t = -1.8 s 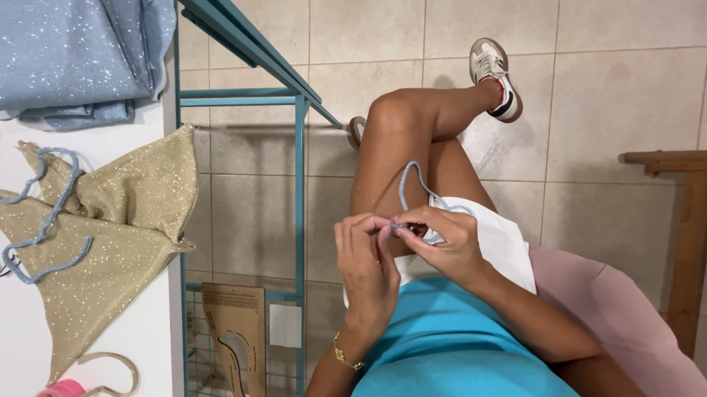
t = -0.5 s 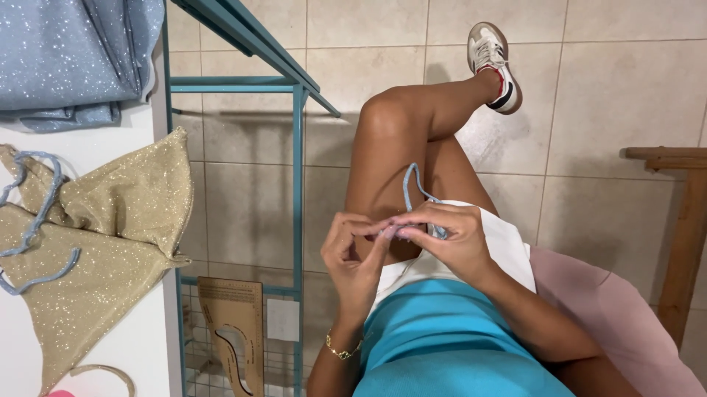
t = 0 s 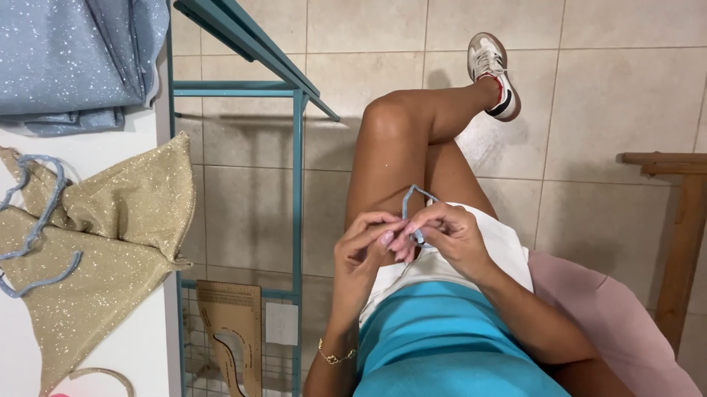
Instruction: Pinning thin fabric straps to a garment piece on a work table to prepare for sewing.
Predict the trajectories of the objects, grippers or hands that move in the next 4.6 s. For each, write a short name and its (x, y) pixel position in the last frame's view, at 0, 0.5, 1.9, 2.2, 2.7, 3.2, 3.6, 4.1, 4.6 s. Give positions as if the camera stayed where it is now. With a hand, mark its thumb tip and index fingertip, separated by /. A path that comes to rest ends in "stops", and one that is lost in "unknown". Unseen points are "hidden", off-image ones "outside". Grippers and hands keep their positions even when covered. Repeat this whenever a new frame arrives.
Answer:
thin light blue fabric strap: (415, 215) (412, 220) (407, 230) (406, 231) (408, 230) (412, 230) (428, 227) stops
left hand: (390, 234)/(403, 220) (411, 242)/(409, 231) (404, 257)/(406, 251) (402, 256)/(406, 251) (403, 259)/(401, 250) (411, 265)/(408, 253) (416, 273)/(413, 262) stops
right hand: (412, 233)/(404, 228) (411, 242)/(407, 239) (414, 256)/(418, 257) (413, 255)/(417, 256) (411, 257)/(413, 257) (410, 259)/(417, 256) (421, 267)/(422, 262) stops

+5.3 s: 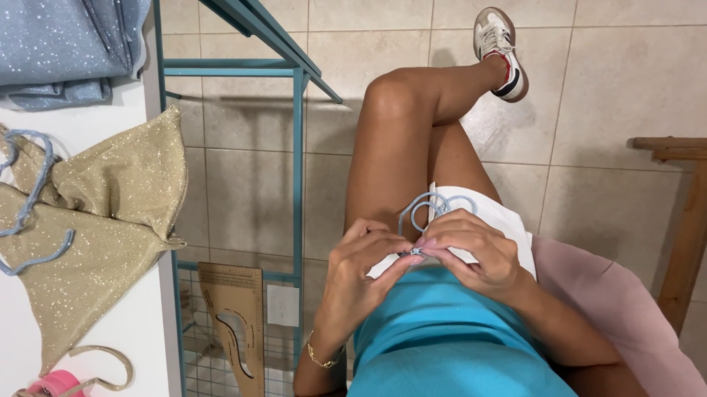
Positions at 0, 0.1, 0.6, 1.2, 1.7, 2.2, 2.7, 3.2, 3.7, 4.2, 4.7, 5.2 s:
thin light blue fabric strap: (429, 211) (429, 211) (427, 212) (413, 236) (414, 235) (410, 228) (416, 232) (419, 223) (417, 235) (419, 221) (412, 210) (415, 208)
left hand: (420, 259)/(414, 248) (420, 258)/(413, 247) (417, 262)/(411, 248) (396, 238)/(398, 234) (400, 243)/(397, 240) (377, 242)/(377, 230) (383, 246)/(387, 238) (393, 248)/(394, 236) (369, 237)/(377, 243) (379, 222)/(385, 219) (369, 213)/(368, 215) (382, 214)/(386, 209)
right hand: (428, 248)/(431, 242) (429, 250)/(432, 243) (420, 258)/(428, 225) (406, 249)/(411, 230) (398, 248)/(400, 226) (418, 227)/(414, 222) (404, 245)/(396, 221) (397, 247)/(394, 235) (400, 249)/(397, 227) (391, 237)/(387, 236) (391, 234)/(386, 231) (382, 219)/(374, 236)

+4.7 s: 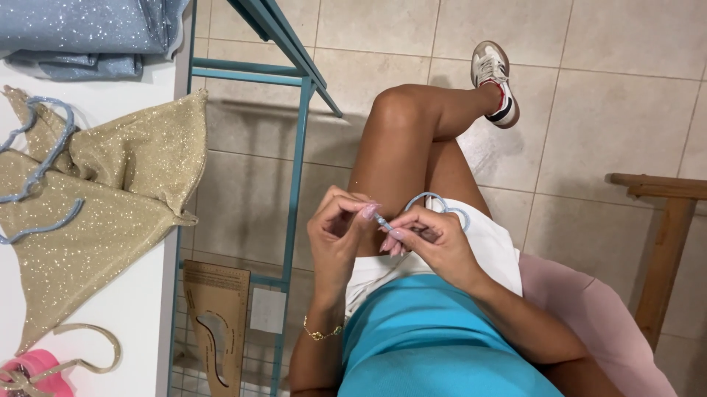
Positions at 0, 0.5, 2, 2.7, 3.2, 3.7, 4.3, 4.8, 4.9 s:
thin light blue fabric strap: (415, 210) (419, 206) (402, 219) (390, 227) (390, 227) (373, 213) (381, 189) (412, 110) (414, 108)
left hand: (376, 208)/(374, 210) (388, 209)/(392, 205) (351, 193)/(367, 194) (373, 204)/(380, 201) (358, 195)/(364, 186) (326, 130)/(332, 123) (306, 128)/(317, 123) (316, 175)/(324, 161) (312, 175)/(320, 160)
right hand: (392, 233)/(388, 230) (386, 215)/(377, 231) (395, 227)/(380, 242) (392, 231)/(374, 237) (388, 233)/(371, 233) (385, 232)/(372, 238) (402, 207)/(388, 211) (447, 83)/(438, 103) (445, 86)/(439, 107)

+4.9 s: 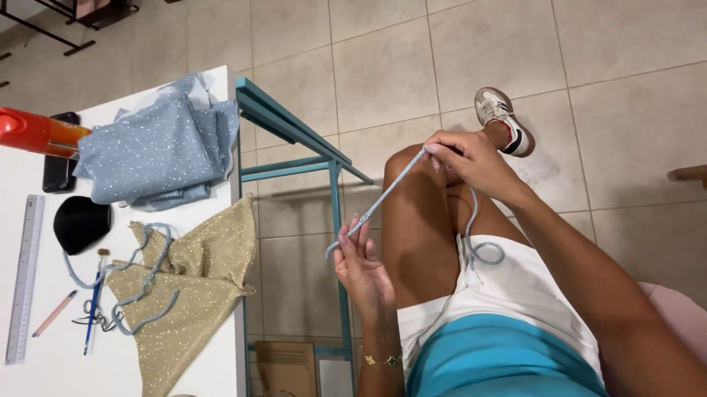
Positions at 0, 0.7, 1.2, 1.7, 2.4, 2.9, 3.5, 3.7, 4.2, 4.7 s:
thin light blue fabric strap: (409, 168) (399, 236) (408, 234) (411, 228) (401, 232) (407, 236) (401, 240) stops
left hand: (341, 240)/(346, 226) (372, 227)/(376, 216) (352, 228)/(355, 218) (394, 234)/(388, 215) (395, 237)/(389, 222) (398, 242)/(394, 231) (397, 243)/(389, 237) (396, 245)/(388, 241) (393, 245)/(386, 244) (397, 247)/(393, 248)
right hand: (426, 146)/(427, 162) (405, 244)/(398, 240) (413, 233)/(407, 236) (413, 228)/(407, 232) (411, 229)/(408, 231) (402, 239)/(402, 243) (405, 242)/(405, 243) (403, 243)/(403, 243) (401, 243)/(396, 232) (398, 244)/(389, 244)

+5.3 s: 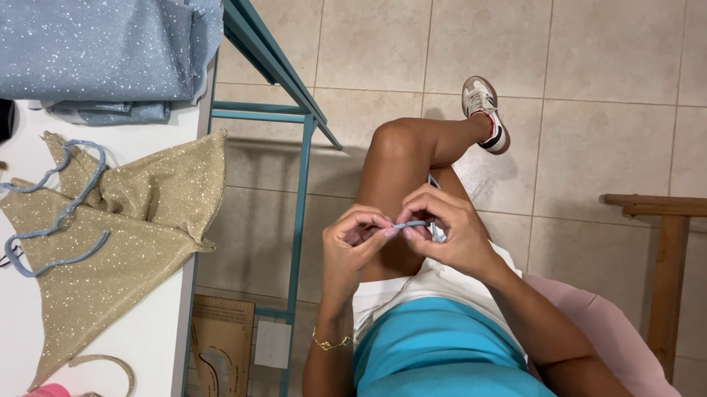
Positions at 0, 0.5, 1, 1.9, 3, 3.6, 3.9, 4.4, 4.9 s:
thin light blue fabric strap: (415, 224) (402, 220) (410, 217) (399, 215) (403, 208) (395, 229) (374, 243) (357, 256) (355, 241)
left hand: (396, 227)/(389, 225) (388, 218)/(379, 198) (414, 236)/(388, 212) (385, 219)/(383, 202) (403, 229)/(390, 202) (381, 235)/(369, 211) (370, 232)/(360, 211) (361, 256)/(356, 235) (352, 243)/(354, 231)
right hand: (402, 228)/(401, 221) (405, 223)/(401, 210) (409, 212)/(416, 202) (411, 210)/(408, 200) (405, 208)/(408, 204) (392, 217)/(391, 214) (373, 232)/(370, 228) (351, 244)/(346, 246) (365, 265)/(362, 261)

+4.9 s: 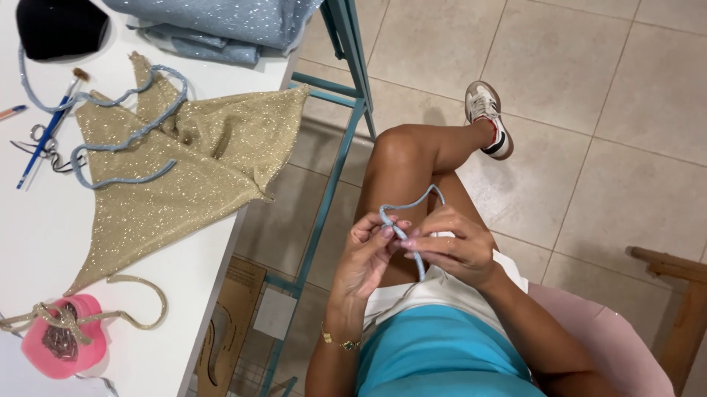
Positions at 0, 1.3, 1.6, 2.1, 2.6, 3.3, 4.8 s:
thin light blue fabric strap: (398, 226) (418, 220) (429, 215) (427, 217) (426, 220) (394, 238) (431, 199)
left hand: (390, 229)/(393, 217) (406, 222)/(409, 217) (407, 223)/(412, 220) (406, 222)/(413, 216) (412, 225)/(415, 219) (387, 231)/(380, 221) (397, 223)/(402, 219)
right hand: (410, 250)/(408, 245) (422, 223)/(423, 216) (436, 212)/(430, 202) (429, 225)/(435, 220) (422, 224)/(430, 225) (391, 247)/(385, 212) (445, 193)/(443, 187)

